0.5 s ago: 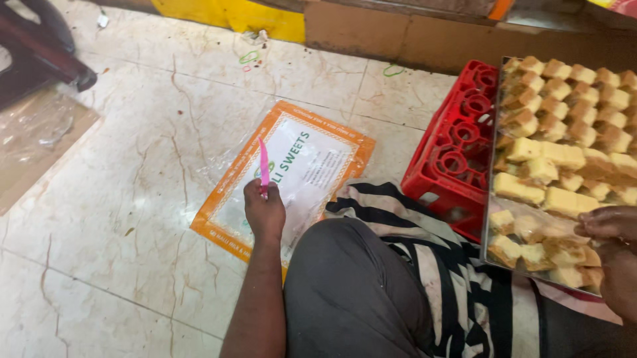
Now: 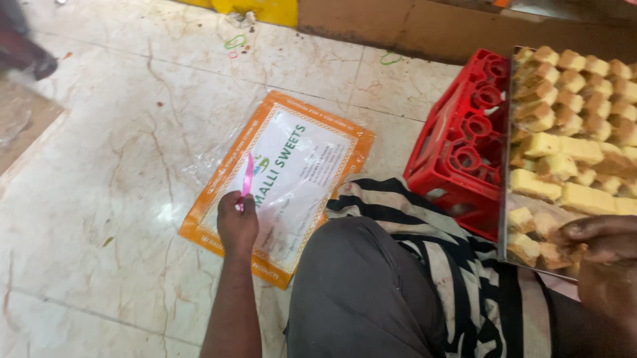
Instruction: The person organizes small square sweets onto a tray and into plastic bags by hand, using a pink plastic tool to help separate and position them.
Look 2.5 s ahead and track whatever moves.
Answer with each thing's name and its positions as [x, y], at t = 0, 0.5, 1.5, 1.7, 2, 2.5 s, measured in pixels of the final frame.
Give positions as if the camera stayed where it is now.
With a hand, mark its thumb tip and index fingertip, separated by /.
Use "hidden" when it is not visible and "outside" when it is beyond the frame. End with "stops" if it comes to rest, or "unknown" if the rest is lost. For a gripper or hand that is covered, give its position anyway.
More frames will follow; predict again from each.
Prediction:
pink plastic knife: [247, 181] [258, 180] [286, 179] stops
clear plastic sheet: [552, 221] outside [630, 243] [621, 237] [621, 239] [631, 254]
left hand: [249, 198]/[239, 196] [347, 180]/[334, 165] [561, 202]/[566, 190] [553, 199]/[561, 187] [564, 193]/[563, 182] [605, 291]/[608, 254]
right hand: [602, 257]/[588, 242] outside outside outside outside [628, 310]/outside

